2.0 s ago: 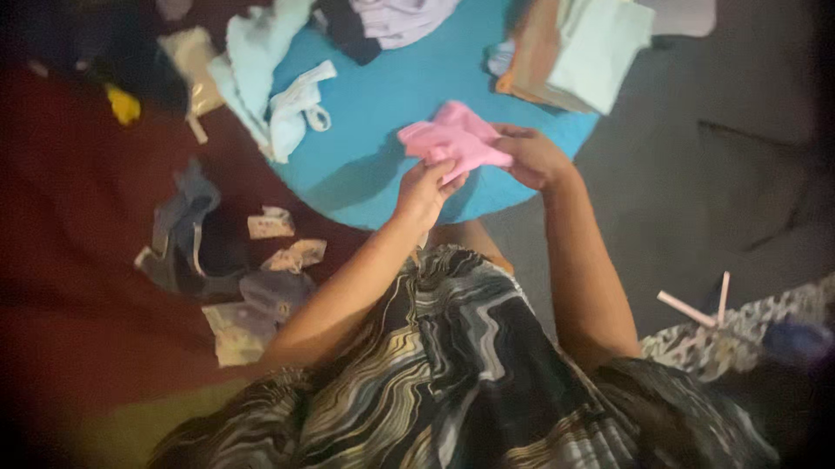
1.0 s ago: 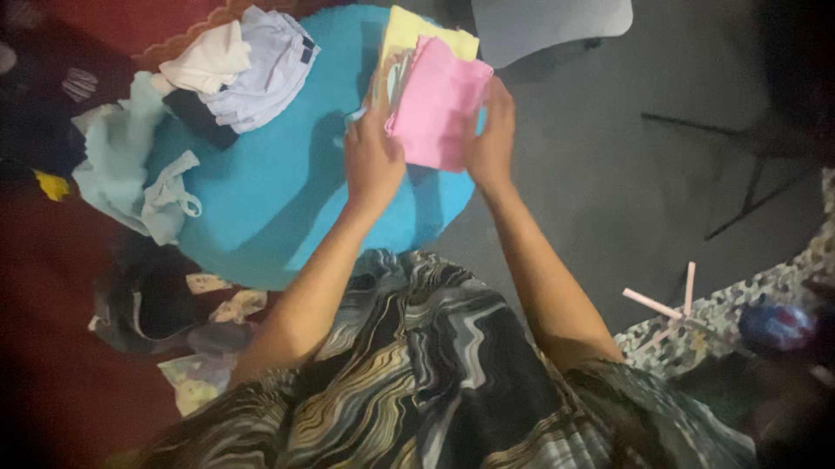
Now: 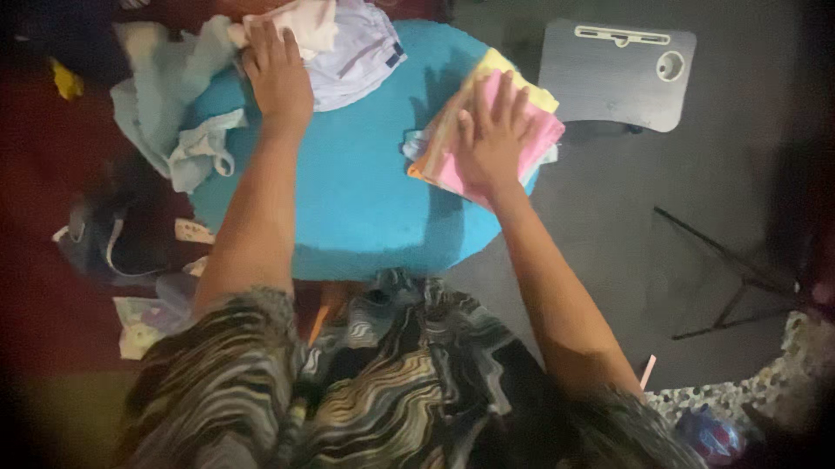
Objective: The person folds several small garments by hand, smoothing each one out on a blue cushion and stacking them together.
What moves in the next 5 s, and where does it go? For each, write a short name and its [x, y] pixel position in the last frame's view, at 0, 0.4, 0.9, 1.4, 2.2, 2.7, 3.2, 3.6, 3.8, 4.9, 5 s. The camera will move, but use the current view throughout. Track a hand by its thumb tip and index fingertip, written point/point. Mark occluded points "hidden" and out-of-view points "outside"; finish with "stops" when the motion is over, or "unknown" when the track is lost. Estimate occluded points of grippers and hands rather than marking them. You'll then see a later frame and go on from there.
small pale blue tank top: [202, 151] [209, 132] [308, 192] [270, 168] [354, 136] [353, 127] [331, 130] [329, 167] [326, 179] [296, 177] [298, 179]
left hand: [302, 63]/[290, 32] [242, 122]/[202, 104] [273, 144]/[312, 128] [189, 142]/[233, 125] [313, 164]/[300, 153] [351, 176]/[358, 176] [322, 150]/[332, 136] [291, 147]/[270, 117] [272, 140]/[230, 114] [143, 147]/[153, 135] [151, 150]/[169, 137]
right hand: [463, 115]/[479, 76] [426, 123]/[447, 82] [340, 213]/[344, 173] [380, 185]/[369, 175] [397, 175]/[407, 150] [358, 219]/[364, 201] [342, 185]/[348, 175] [371, 155]/[375, 153] [372, 161]/[376, 151] [432, 172]/[439, 145] [442, 173]/[451, 151]

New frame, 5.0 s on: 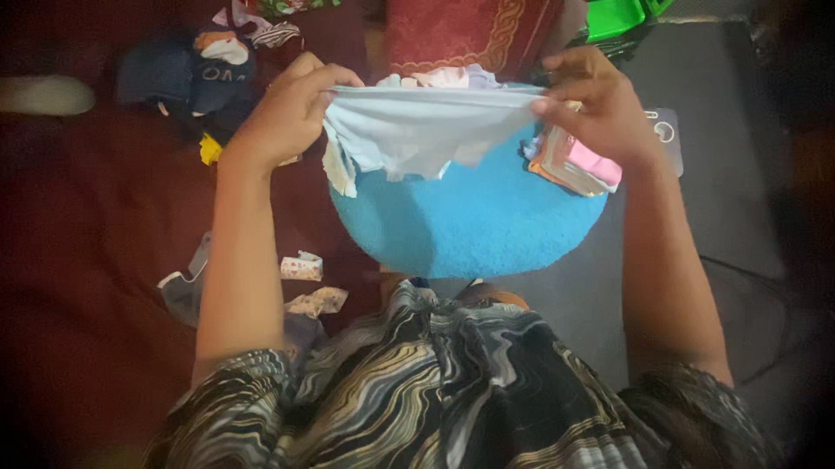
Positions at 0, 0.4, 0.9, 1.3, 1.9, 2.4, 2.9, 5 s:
small pale blue tank top: [428, 125] [448, 131] [468, 142] [481, 172] [473, 182] [482, 129] [505, 133] [503, 73]
left hand: [334, 97]/[351, 85] [362, 135]/[369, 107] [353, 145]/[376, 111] [348, 152]/[387, 138] [361, 167]/[404, 159] [336, 105]/[333, 106] [521, 142]/[518, 107] [380, 70]/[376, 52]
right hand: [540, 111]/[544, 98] [561, 103]/[570, 84] [616, 108]/[623, 104] [627, 184]/[615, 183] [596, 160]/[578, 165] [584, 116]/[596, 106] [546, 126]/[547, 111] [602, 110]/[600, 103]

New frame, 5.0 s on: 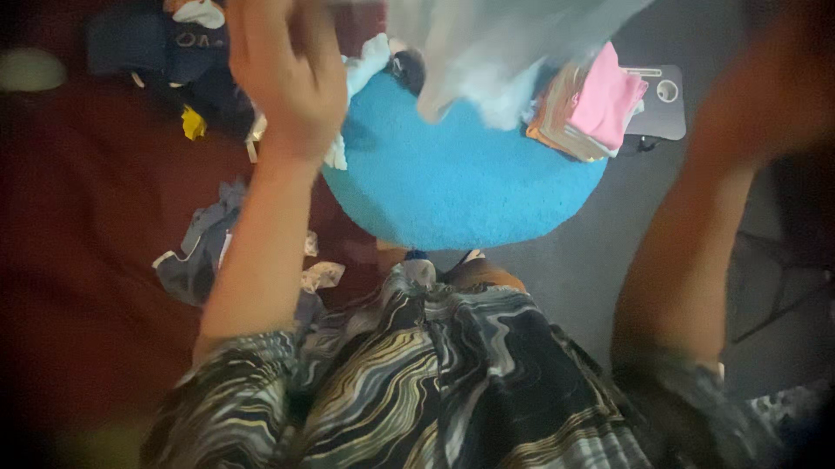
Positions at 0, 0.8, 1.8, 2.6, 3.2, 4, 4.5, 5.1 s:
small pale blue tank top: [502, 46] [430, 138] [451, 170] [468, 139] [459, 137] [455, 142] [453, 157] [456, 164]
left hand: [368, 45]/[363, 25] [427, 59]/[421, 49] [421, 117]/[415, 115] [437, 204]/[439, 196] [430, 170]/[425, 161] [448, 191]/[457, 164] [426, 133]/[434, 113] [420, 158]/[426, 150]
right hand: [610, 85]/[608, 77] [507, 204]/[505, 206] [497, 124]/[502, 116] [515, 195]/[503, 177] [514, 165]/[517, 172] [465, 186]/[466, 156] [481, 131]/[477, 107] [509, 156]/[508, 147]

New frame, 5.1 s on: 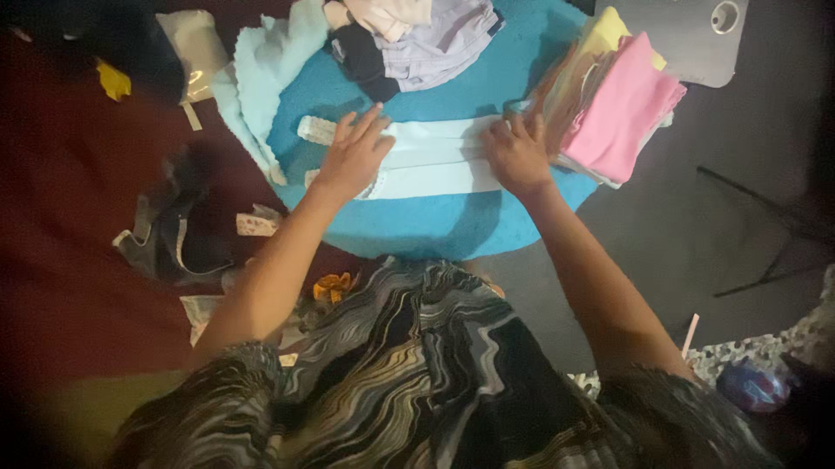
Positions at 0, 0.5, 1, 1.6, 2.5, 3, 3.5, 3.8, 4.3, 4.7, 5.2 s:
small pale blue tank top: [424, 158] [408, 161] [410, 160] [420, 159] [420, 159] [418, 165] [418, 163] [418, 160] [414, 161] [406, 164] [406, 168]
left hand: [380, 151]/[388, 140] [358, 153]/[371, 132] [377, 128]/[371, 121] [370, 146]/[380, 126] [370, 139]/[373, 130] [362, 149]/[371, 129] [365, 147]/[376, 130] [326, 132]/[328, 110] [367, 140]/[370, 131] [378, 196]/[373, 172] [394, 193]/[386, 185]
right hand: [488, 147]/[487, 134] [432, 179]/[431, 143] [460, 139]/[462, 129] [494, 158]/[494, 148] [487, 153]/[485, 140] [486, 162]/[486, 154] [482, 172]/[490, 152] [491, 163]/[492, 149] [465, 147]/[464, 116] [475, 188]/[474, 167] [481, 192]/[485, 186]

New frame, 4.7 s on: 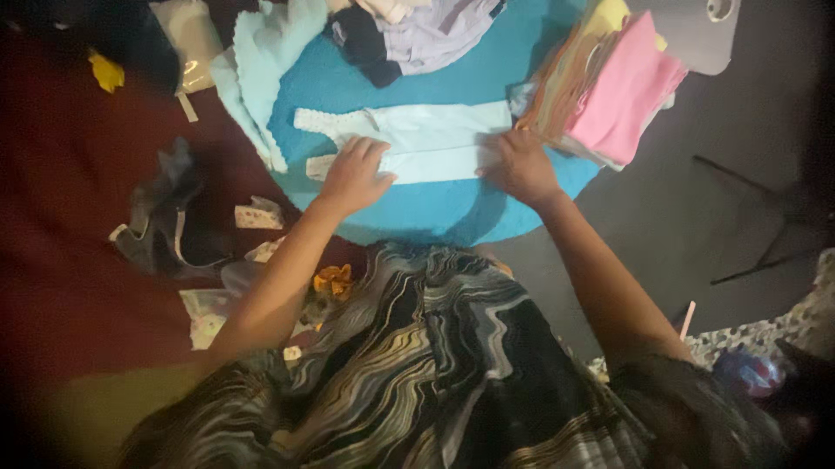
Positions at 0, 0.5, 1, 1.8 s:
left hand: [390, 176]/[384, 150] [405, 174]/[397, 165] [399, 171]/[388, 158] [396, 141]/[388, 114]
right hand: [487, 166]/[486, 144] [493, 170]/[496, 165] [504, 165]/[515, 151] [481, 131]/[478, 109]

